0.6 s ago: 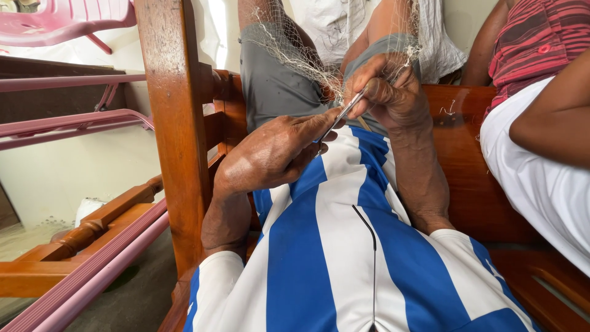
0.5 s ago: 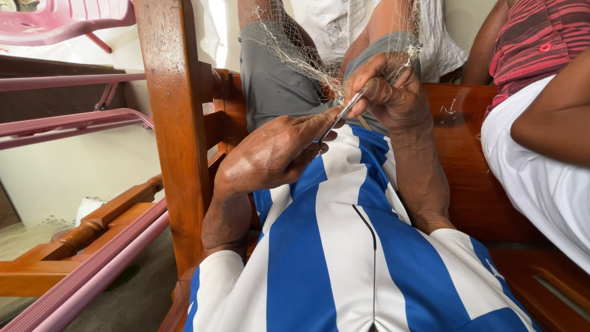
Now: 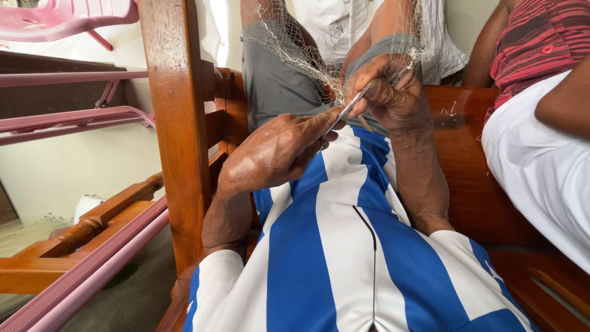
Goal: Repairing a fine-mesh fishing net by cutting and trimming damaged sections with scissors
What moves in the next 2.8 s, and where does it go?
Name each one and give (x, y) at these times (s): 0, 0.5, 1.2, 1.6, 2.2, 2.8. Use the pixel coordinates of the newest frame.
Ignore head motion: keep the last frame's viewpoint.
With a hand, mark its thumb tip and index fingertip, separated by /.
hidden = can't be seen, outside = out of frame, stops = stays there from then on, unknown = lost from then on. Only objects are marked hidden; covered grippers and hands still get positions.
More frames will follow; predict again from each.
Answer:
small metal scissors: (343, 113) (296, 71) (225, 70) (197, 94) (224, 74) (246, 124)
white fine-mesh fishing net: (336, 79) (341, 75) (309, 87) (307, 96) (315, 87) (331, 134)
left hand: (321, 140)/(358, 103) (315, 100)/(311, 55) (269, 91)/(229, 42) (254, 102)/(208, 73) (260, 92)/(231, 57) (277, 149)/(262, 108)
right hand: (368, 90)/(358, 86) (389, 67)/(382, 63) (365, 63)/(357, 46) (366, 68)/(357, 24) (354, 73)/(329, 49) (431, 155)/(396, 119)

